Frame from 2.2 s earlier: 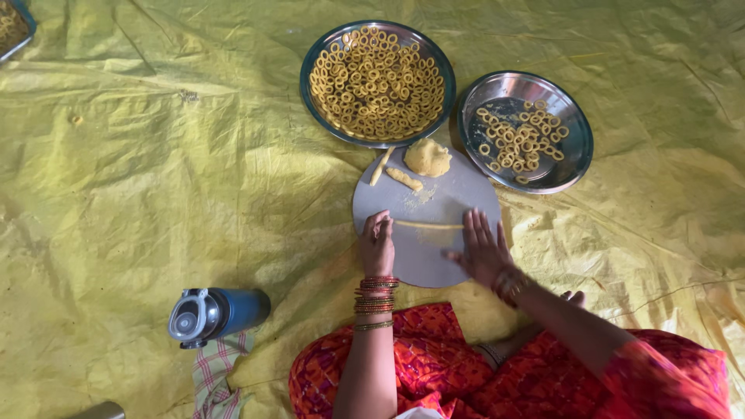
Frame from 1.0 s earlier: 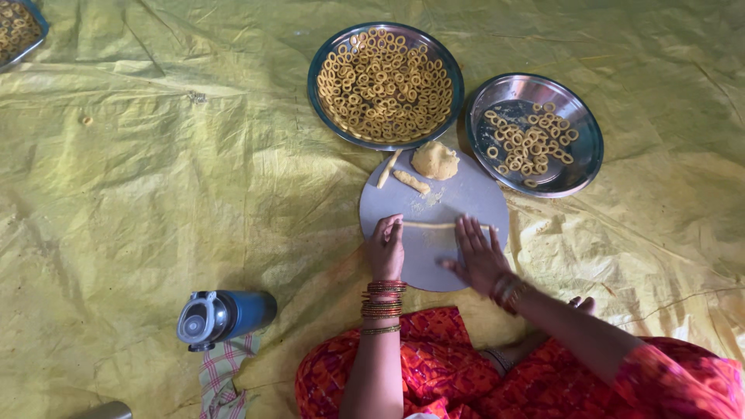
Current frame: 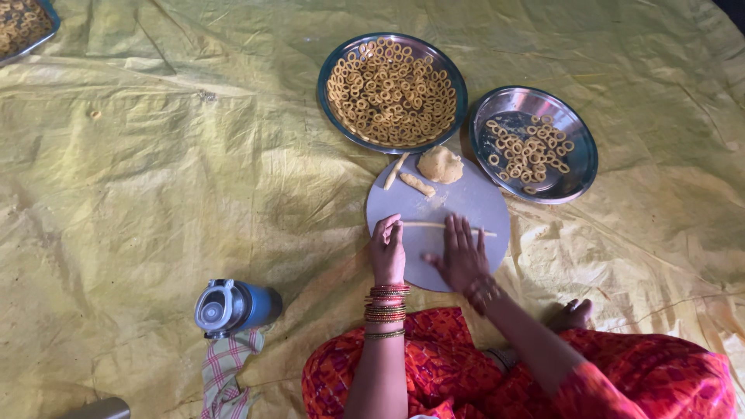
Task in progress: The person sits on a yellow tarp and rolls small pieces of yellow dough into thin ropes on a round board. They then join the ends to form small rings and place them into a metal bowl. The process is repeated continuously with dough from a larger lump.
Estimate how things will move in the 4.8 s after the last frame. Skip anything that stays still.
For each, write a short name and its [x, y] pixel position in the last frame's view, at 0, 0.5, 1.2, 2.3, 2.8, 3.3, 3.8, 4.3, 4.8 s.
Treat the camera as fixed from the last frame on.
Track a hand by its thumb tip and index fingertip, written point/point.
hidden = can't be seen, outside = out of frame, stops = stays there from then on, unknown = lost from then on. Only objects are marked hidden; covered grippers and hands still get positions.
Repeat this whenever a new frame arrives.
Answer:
long thin yellow dough rope: [448, 227] [445, 221] [444, 228] [442, 227] [443, 252] [443, 255] [444, 229] stops
left hand: [398, 223]/[398, 217] [386, 222]/[386, 214] [373, 222]/[370, 213] [373, 222]/[371, 214] [376, 221]/[373, 213] [368, 222]/[369, 212] [367, 223]/[365, 213] [363, 225]/[352, 216] [362, 223]/[354, 215]
right hand: [423, 254]/[451, 216] [414, 229]/[447, 198] [411, 249]/[443, 212] [396, 241]/[425, 205] [396, 294]/[409, 246] [395, 287]/[404, 246] [384, 241]/[387, 204] [378, 242]/[387, 201] [375, 240]/[382, 202]

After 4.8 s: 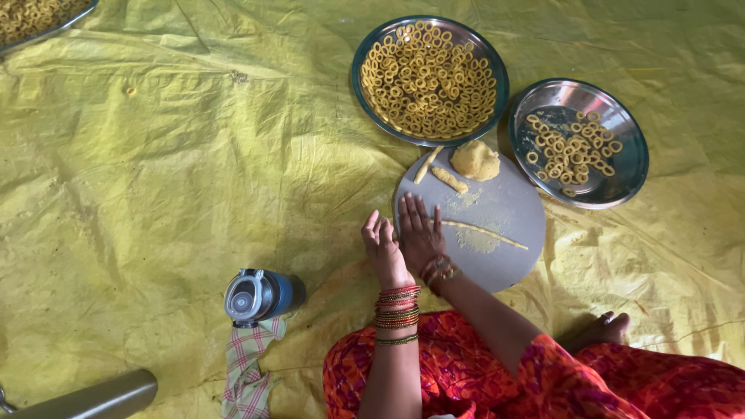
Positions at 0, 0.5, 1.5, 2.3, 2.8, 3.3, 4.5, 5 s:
long thin yellow dough rope: [466, 226] [465, 226] [459, 253] [465, 248] [471, 241] [468, 244] [464, 257] [463, 258]
right hand: [395, 237]/[404, 199] [393, 228]/[411, 190] [419, 282]/[424, 244] [521, 257]/[526, 239] [399, 247]/[423, 205] [407, 254]/[424, 213] [412, 272]/[426, 230] [416, 295]/[440, 249]

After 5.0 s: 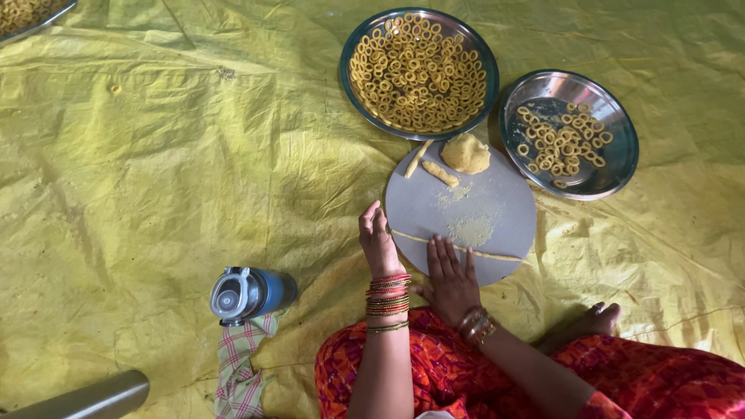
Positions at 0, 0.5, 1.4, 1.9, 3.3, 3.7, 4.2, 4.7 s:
long thin yellow dough rope: [456, 248] [456, 246] [461, 219] [456, 237] [465, 217] [462, 226] [461, 231] [462, 232]
right hand: [410, 285]/[434, 239] [410, 286]/[430, 239] [420, 240]/[445, 201] [431, 272]/[456, 231] [448, 232]/[476, 197] [446, 253]/[474, 216] [446, 263]/[470, 225] [451, 274]/[479, 234]

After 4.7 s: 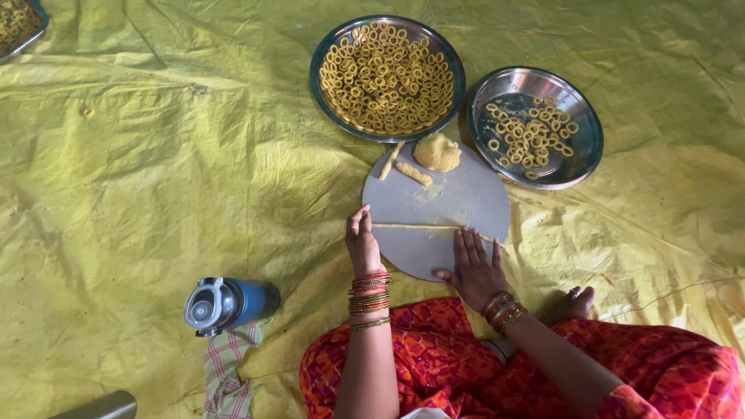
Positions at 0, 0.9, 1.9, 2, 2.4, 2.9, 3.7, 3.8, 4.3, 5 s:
long thin yellow dough rope: [442, 227] [439, 212] [431, 228] [432, 227] [447, 227] [446, 231] [445, 231] [444, 231] [441, 235] [452, 235]
left hand: [364, 212]/[367, 205] [360, 213]/[364, 208] [370, 222]/[370, 222] [374, 220]/[374, 221] [398, 220]/[397, 213] [401, 226]/[398, 214] [402, 233]/[400, 220] [402, 233]/[400, 220] [393, 235]/[393, 224] [411, 230]/[407, 214]
right hand: [434, 268]/[459, 228] [432, 239]/[457, 204] [446, 230]/[448, 215] [438, 231]/[437, 216] [406, 245]/[409, 219] [414, 234]/[411, 223] [412, 235]/[414, 226] [412, 236]/[412, 228] [417, 226]/[415, 221] [430, 223]/[420, 216]

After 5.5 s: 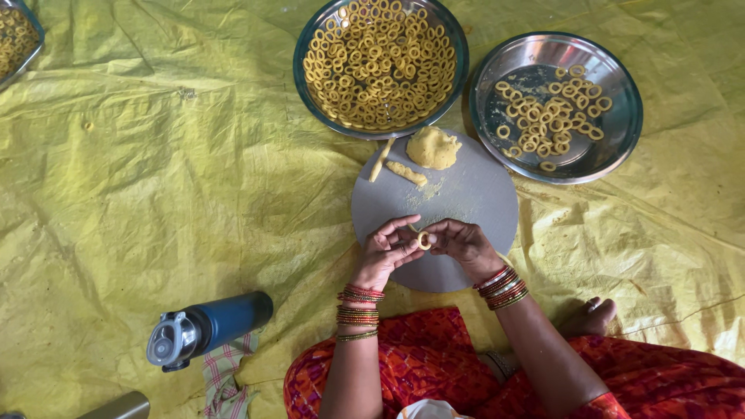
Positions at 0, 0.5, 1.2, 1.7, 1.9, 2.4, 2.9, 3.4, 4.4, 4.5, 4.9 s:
small yellow dough ring: [425, 240] [517, 173] [567, 161] stops
left hand: [417, 243]/[418, 218] [410, 239]/[410, 221] [401, 233]/[401, 221] [413, 247]/[412, 228] [422, 253]/[420, 243] [406, 231]/[405, 217] [407, 231]/[403, 215] [412, 236]/[410, 220] stops
right hand: [436, 237]/[427, 233] [530, 188]/[527, 172] [428, 249]/[429, 228] [430, 244]/[428, 232] [435, 237]/[432, 228] [428, 240]/[427, 222] [422, 241]/[419, 230] [420, 242]/[417, 235] [438, 232]/[432, 210] [441, 230]/[433, 210] [435, 231]/[427, 217]

